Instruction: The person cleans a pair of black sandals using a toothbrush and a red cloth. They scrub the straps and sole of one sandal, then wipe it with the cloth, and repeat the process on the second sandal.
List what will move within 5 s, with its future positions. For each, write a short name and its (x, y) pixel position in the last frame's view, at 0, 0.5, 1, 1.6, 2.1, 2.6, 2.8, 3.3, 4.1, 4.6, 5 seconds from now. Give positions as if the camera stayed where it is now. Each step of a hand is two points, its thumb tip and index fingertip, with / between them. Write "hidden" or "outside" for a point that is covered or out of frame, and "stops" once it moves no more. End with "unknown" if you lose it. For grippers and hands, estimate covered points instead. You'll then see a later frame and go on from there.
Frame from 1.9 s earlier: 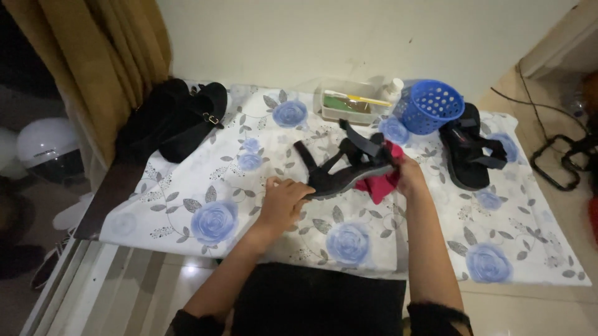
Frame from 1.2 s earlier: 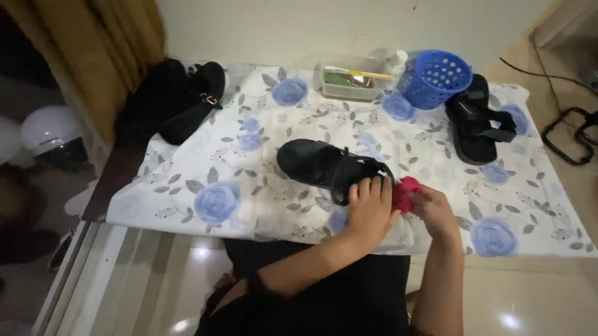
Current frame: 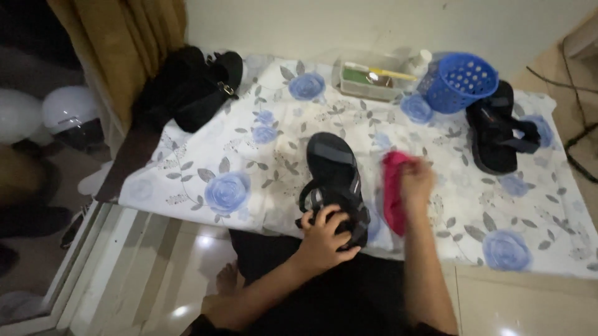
black sandal with grey straps: (335, 187) (326, 176) (333, 166) (333, 180) (332, 182) (338, 181) (340, 176) stops
red cloth: (394, 189) (406, 171) stops
yellow and white toothbrush: (380, 72) (379, 69) (411, 71) (387, 158) (366, 176) (389, 194) (395, 188) (361, 212) (373, 201) (367, 201) (355, 212)
left hand: (361, 247)/(346, 240) (309, 192)/(299, 196) (335, 184)/(328, 189) (320, 155)/(318, 152) (292, 130)/(300, 128) (353, 176)/(345, 187) (355, 193)/(348, 181) (344, 195)/(323, 182) (336, 194)/(326, 187) stops
right hand: (408, 164)/(404, 163) (392, 74)/(394, 65) (427, 94)/(426, 88) (375, 182)/(377, 180) (343, 198)/(349, 188) (349, 200)/(364, 198) (384, 206)/(373, 201) (366, 237)/(367, 236) (383, 226)/(388, 218) (378, 227)/(382, 220) (371, 243)/(371, 231)

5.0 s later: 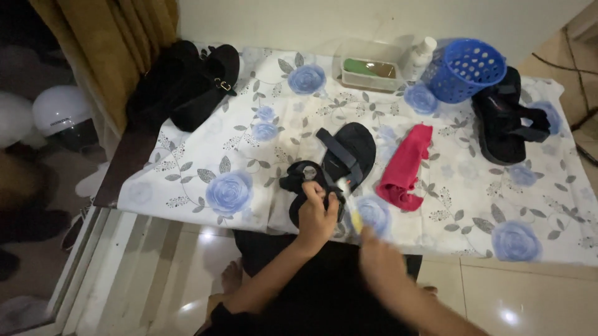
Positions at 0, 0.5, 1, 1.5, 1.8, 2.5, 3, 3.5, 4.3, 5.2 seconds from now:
black sandal with grey straps: (335, 175) (335, 175) (335, 177) (334, 178) (334, 178) (336, 179) (336, 178) (370, 143) (348, 150) (336, 156)
yellow and white toothbrush: (353, 213) (370, 197) (361, 211) (347, 225) (347, 225) (359, 207) (346, 219) (423, 185) (396, 73) (371, 191)
left hand: (331, 195)/(321, 194) (331, 196)/(322, 194) (331, 196)/(323, 196) (331, 197)/(321, 197) (330, 197)/(322, 197) (331, 197)/(324, 200) (328, 194)/(322, 195) (354, 168)/(347, 167) (317, 143)/(322, 132) (351, 184)/(342, 166)
right hand: (370, 243)/(370, 231) (381, 222)/(384, 214) (377, 230)/(377, 224) (367, 262)/(360, 249) (364, 261)/(361, 252) (366, 234)/(374, 221) (362, 255)/(361, 240) (433, 206)/(411, 220) (405, 89)/(407, 89) (380, 216)/(388, 219)

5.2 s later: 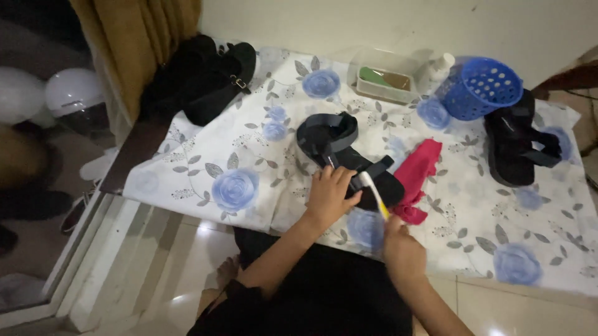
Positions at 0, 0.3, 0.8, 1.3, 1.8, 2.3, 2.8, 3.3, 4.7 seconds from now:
yellow and white toothbrush: (379, 201) (373, 199) (385, 189) (406, 188) (377, 204) (381, 198) (414, 179) (362, 203) (369, 220)
left hand: (361, 192)/(353, 173) (357, 191)/(351, 179) (360, 193)/(353, 176) (358, 190)/(347, 176) (358, 196)/(347, 178) (358, 196)/(345, 181) (358, 196)/(345, 180) (321, 176)/(332, 164) (338, 168)/(343, 162)
right hand: (387, 226)/(394, 230) (393, 230)/(391, 228) (401, 215)/(399, 217) (410, 212)/(415, 219) (383, 219)/(392, 235) (392, 229)/(391, 234) (423, 199)/(430, 210) (371, 228)/(386, 234) (392, 237)/(396, 250)

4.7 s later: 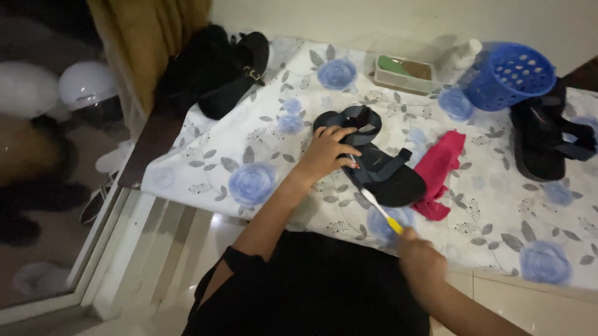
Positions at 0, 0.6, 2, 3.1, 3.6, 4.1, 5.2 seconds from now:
black sandal with grey straps: (369, 159) (370, 157) (364, 172) (374, 179) stops
yellow and white toothbrush: (386, 216) (368, 200) (433, 148) (444, 99) (372, 172) (378, 174) (357, 181)
left hand: (355, 163)/(360, 157) (354, 161)/(361, 156) (357, 148)/(341, 145) (353, 140)/(353, 146) (342, 142)/(353, 160) (340, 144)/(342, 132) (338, 138)/(336, 132)
right hand: (411, 233)/(414, 247) (389, 222)/(389, 226) (430, 173)/(431, 189) (445, 120)/(437, 131) (375, 200)/(381, 205) (378, 199)/(382, 210) (365, 212)/(368, 215)

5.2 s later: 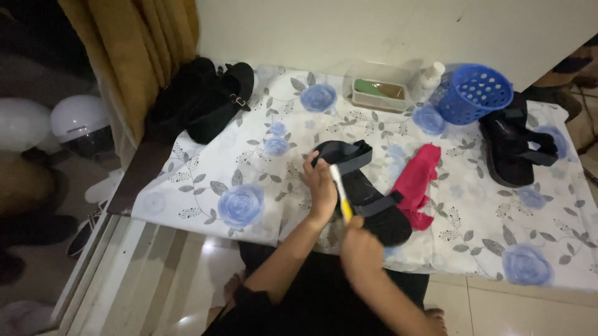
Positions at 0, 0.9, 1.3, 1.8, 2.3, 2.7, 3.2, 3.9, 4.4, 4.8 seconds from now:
yellow and white toothbrush: (343, 198) (354, 189) (337, 209) (396, 200) (411, 98) (414, 103) (373, 186) (353, 190) (367, 177) (358, 187)
left hand: (320, 158)/(319, 153) (321, 159)/(326, 157) (320, 160)/(325, 157) (354, 168)/(345, 167) (369, 179)/(360, 162) (346, 172)/(333, 158) (346, 179)/(332, 156) (337, 179)/(331, 164) (341, 181)/(338, 164) (340, 179)/(338, 160)
right hand: (352, 228)/(356, 230) (355, 215)/(361, 222) (343, 230)/(353, 227) (403, 221)/(404, 238) (421, 111)/(423, 112) (420, 113)/(428, 120) (380, 208)/(384, 215) (357, 214)/(369, 219) (369, 202)/(380, 208) (363, 214)/(372, 217)

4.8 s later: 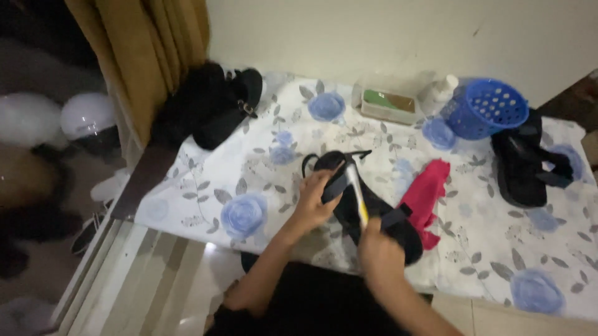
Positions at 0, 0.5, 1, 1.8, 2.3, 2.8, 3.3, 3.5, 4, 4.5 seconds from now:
yellow and white toothbrush: (360, 201) (362, 193) (344, 214) (354, 216) (343, 228) (371, 201) (344, 219) (358, 210) (364, 207) (364, 192)
left hand: (342, 193)/(340, 173) (346, 197)/(342, 188) (343, 198)/(339, 180) (345, 199)/(344, 178) (345, 204)/(342, 185) (346, 201)/(343, 186) (342, 203)/(338, 185) (344, 202)/(341, 193) (345, 200)/(339, 190) (345, 204)/(347, 183)
right hand: (364, 229)/(373, 233) (364, 218)/(369, 222) (358, 244)/(365, 235) (355, 248)/(362, 248) (354, 260)/(360, 254) (373, 227)/(381, 230) (359, 253)/(363, 243) (364, 241)/(368, 239) (367, 239)/(370, 240) (372, 210)/(375, 212)

